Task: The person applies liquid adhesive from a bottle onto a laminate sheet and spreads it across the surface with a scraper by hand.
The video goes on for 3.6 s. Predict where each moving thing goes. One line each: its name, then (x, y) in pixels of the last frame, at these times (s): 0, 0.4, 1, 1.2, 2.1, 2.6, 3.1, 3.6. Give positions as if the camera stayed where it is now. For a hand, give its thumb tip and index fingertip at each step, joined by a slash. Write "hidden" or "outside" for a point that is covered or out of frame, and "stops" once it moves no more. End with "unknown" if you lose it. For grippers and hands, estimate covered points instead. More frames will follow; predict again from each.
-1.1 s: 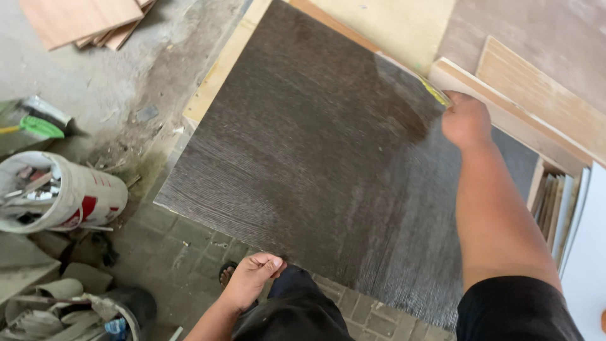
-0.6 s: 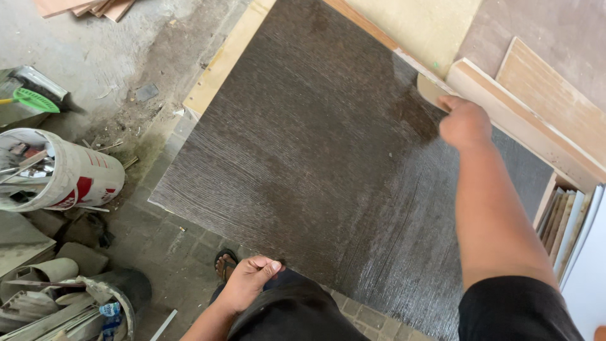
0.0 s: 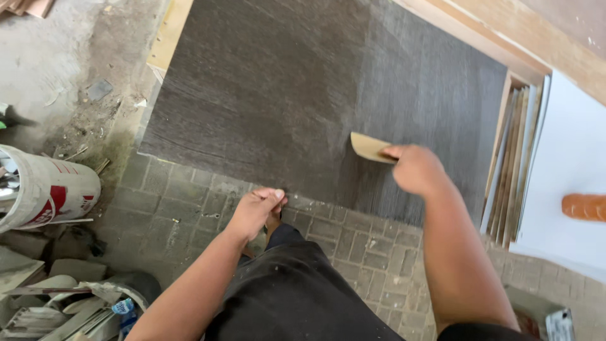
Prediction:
tan plastic scraper: (373, 148) (344, 241) outside outside (339, 9) (313, 196) (443, 96) outside
left hand: (283, 192)/(288, 200) (276, 193)/(282, 196) (256, 189)/(260, 199) (258, 190)/(263, 200) (257, 191)/(262, 200) (255, 184)/(260, 186) (237, 180)/(244, 188) (236, 188)/(243, 196)
right hand: (404, 169)/(384, 153) (374, 259)/(364, 250) (403, 1)/outside outside (372, 27)/(350, 17) (336, 217)/(323, 199) (452, 124)/(448, 110) (362, 3)/(362, 3)

